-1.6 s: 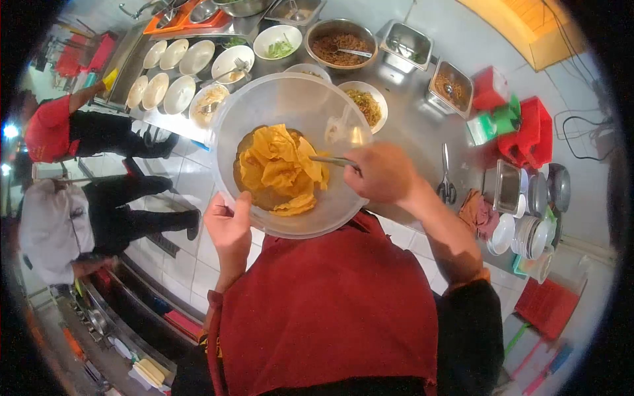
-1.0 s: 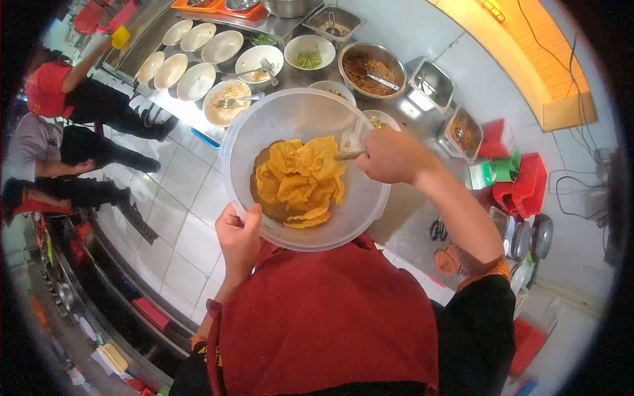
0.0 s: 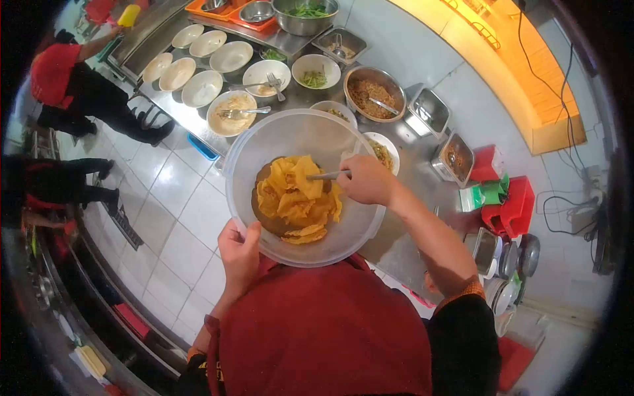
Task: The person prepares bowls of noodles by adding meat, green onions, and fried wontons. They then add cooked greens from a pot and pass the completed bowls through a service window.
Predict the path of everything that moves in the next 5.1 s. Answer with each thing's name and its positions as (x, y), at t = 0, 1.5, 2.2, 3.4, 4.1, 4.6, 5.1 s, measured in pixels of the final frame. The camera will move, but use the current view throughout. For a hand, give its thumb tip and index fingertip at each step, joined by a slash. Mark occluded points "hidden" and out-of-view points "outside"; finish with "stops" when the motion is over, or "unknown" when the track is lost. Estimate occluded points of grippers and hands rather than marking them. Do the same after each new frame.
clear plastic tub of fried wontons: (305, 188) (301, 190) (307, 189) (301, 194) (301, 194) (303, 193) (285, 190)
short steel tongs: (329, 175) (403, 180) (439, 194) (319, 165) (312, 175) (305, 200) (370, 164)
fried wonton cracker: (308, 173) (407, 164) (391, 164) stops
fried wonton cracker: hidden hidden hidden hidden hidden (274, 206) (326, 176)
left hand: (255, 221)/(258, 216) (240, 206)/(230, 209) (251, 206)/(246, 206) (251, 218)/(251, 216) (255, 220)/(255, 216) (255, 219)/(254, 214) (225, 218)/(228, 217)
right hand: (344, 173)/(344, 167) (403, 192)/(407, 193) (450, 221)/(450, 200) (334, 162)/(338, 165) (340, 170)/(337, 170) (325, 203)/(329, 198) (412, 161)/(409, 161)

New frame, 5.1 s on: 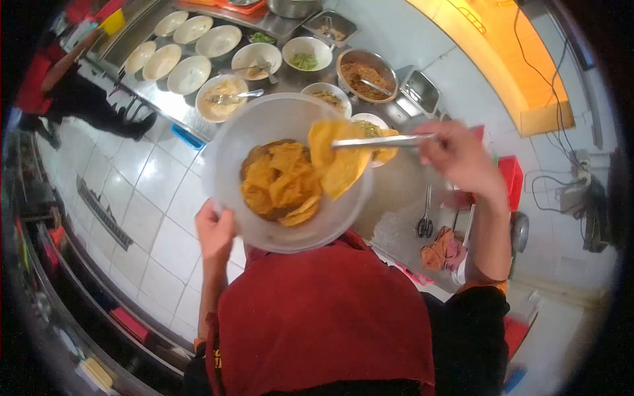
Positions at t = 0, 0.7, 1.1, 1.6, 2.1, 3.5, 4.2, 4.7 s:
clear plastic tub of fried wontons: (289, 173) (226, 177) (226, 167) (229, 167) (230, 167) (264, 164) (281, 154) (275, 155)
short steel tongs: (381, 143) (366, 103) (364, 117) (362, 111) (359, 103) (265, 203) (329, 145) (321, 138)
fried wonton cracker: (337, 155) (350, 106) (350, 110) (351, 111) (349, 109) hidden hidden hidden
left hand: (228, 206)/(231, 205) (167, 214)/(167, 211) (167, 204)/(167, 199) (167, 201)/(168, 194) (170, 203)/(170, 199) (202, 205)/(207, 194) (252, 199)/(246, 201) (242, 200)/(237, 200)
right hand: (424, 140)/(418, 140) (382, 101)/(387, 106) (380, 118)/(386, 128) (381, 103)/(386, 108) (378, 101)/(379, 106) (285, 197)/(293, 199) (345, 146)/(354, 150) (341, 137)/(346, 139)

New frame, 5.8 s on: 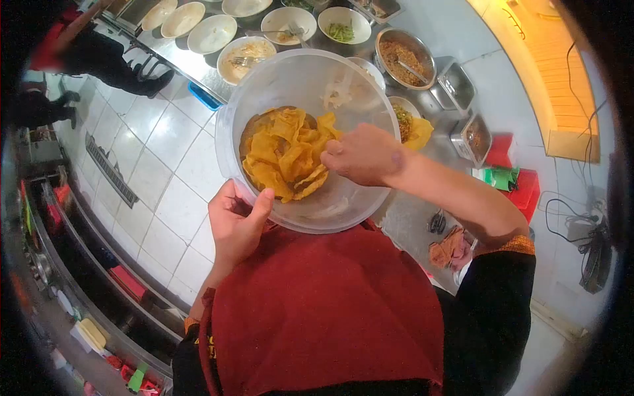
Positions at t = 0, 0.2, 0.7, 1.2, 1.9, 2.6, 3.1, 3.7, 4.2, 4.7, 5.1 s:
clear plastic tub of fried wontons: (307, 139) (306, 140) (292, 140) (275, 137) (277, 135) (276, 135) (275, 137) (276, 137) (285, 141) (245, 193) (274, 238)
short steel tongs: (325, 166) (328, 163) (456, 80) (413, 85) (401, 89) (444, 84) (385, 88) (384, 86) (406, 122) (404, 204) (339, 249)
fried wonton cracker: hidden (301, 161) (432, 66) (406, 90) (393, 92) (394, 92) (383, 99) (379, 100) stops
right hand: (346, 160)/(343, 157) (357, 153)/(354, 150) (494, 90)/(485, 85) (435, 81)/(435, 87) (422, 84)/(422, 93) (456, 89)/(454, 90) (404, 95)/(401, 83) (404, 93)/(399, 82) (431, 144)/(430, 126) (419, 223)/(421, 211) (351, 263)/(357, 260)

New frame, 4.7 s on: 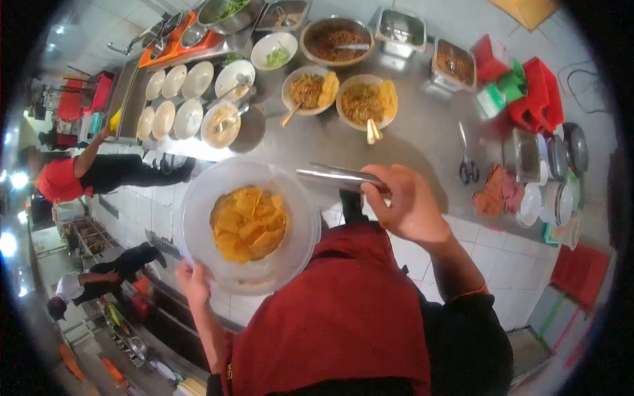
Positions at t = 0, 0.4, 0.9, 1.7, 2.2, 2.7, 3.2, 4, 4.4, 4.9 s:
clear plastic tub of fried wontons: (248, 226) (298, 254) (367, 250) hidden hidden hidden hidden hidden hidden hidden
short steel tongs: (342, 177) (338, 243) (384, 234) hidden hidden hidden hidden hidden hidden hidden
steel pot of cooked greens: (228, 12) (228, 12) (228, 12) (228, 12) (228, 12) (228, 12) (269, 13) (415, 159) (421, 144) (441, 162)
left hand: (200, 257)/(203, 263) (244, 261)/(246, 262) (339, 245)/(337, 249) (392, 205)/(391, 205) (383, 222)/(385, 229) (220, 16)/(227, 23) (242, 35)/(251, 35) (396, 179)/(394, 176) (404, 174)/(401, 166) (423, 175)/(419, 174)
right hand: (370, 187)/(369, 173) (354, 252)/(363, 248) (402, 306)/(408, 303) (454, 335)/(451, 330) (446, 277)/(444, 278) (408, 209)/(408, 213) (414, 142)/(415, 141) (415, 252)/(412, 251) (474, 240)/(472, 239) (578, 212)/(578, 214)

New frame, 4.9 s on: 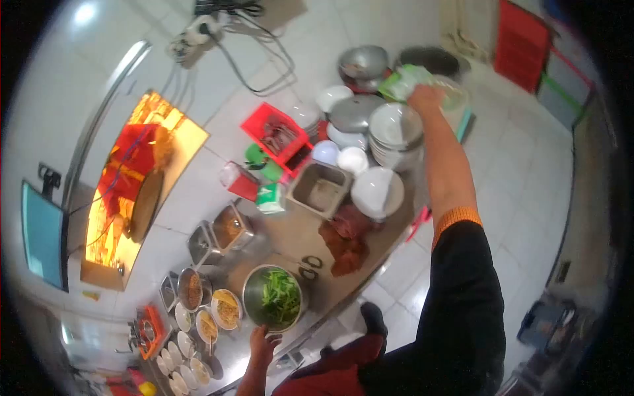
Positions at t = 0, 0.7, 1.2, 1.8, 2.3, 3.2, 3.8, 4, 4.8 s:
steel pot of cooked greens: (273, 298) (277, 299) (273, 305) (267, 307) (273, 305) (271, 305) (267, 302) (264, 306) (262, 310)
long steel tongs: hidden (282, 288) (272, 300) (263, 309) (268, 312) (256, 304) (253, 304) (246, 311) (241, 310)
left hand: (263, 324)/(266, 322) (260, 320)/(263, 319) (260, 327)/(263, 325) (253, 324)/(256, 326) (257, 322)/(260, 323) (255, 322)/(259, 323) (254, 322)/(258, 323) (250, 323)/(253, 326) (226, 344)/(230, 348)
right hand: (414, 94)/(420, 91) (305, 269)/(303, 256) (283, 318)/(286, 315) (269, 309)/(266, 302) (271, 311)/(273, 302) (257, 304)/(267, 298) (253, 305)/(261, 302) (247, 311)/(251, 306) (244, 308)/(239, 300)

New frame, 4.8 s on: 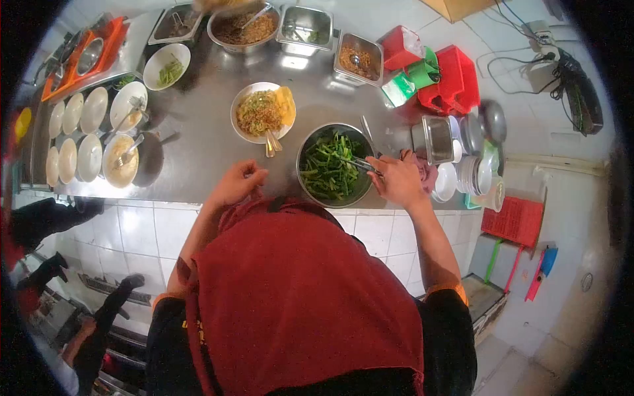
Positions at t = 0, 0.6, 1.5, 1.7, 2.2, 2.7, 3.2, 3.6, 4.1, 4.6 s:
long steel tongs: (359, 163) (273, 89) (261, 82) (259, 76) (256, 82) (262, 79) (261, 73) (262, 79) (268, 79) (257, 82)
left hand: (266, 171)/(259, 178) (198, 122)/(198, 133) (223, 94)/(220, 99) (215, 99)/(213, 106) (209, 162)/(201, 172) (203, 154)/(199, 164) stops
right hand: (375, 171)/(373, 157) (294, 92)/(285, 81) (277, 87)/(274, 78) (275, 78)/(273, 71) (272, 84)/(268, 82) (282, 74)/(280, 73) (282, 68)/(284, 71) (282, 72)/(283, 74) (291, 73)/(294, 73) (278, 78)/(279, 79)

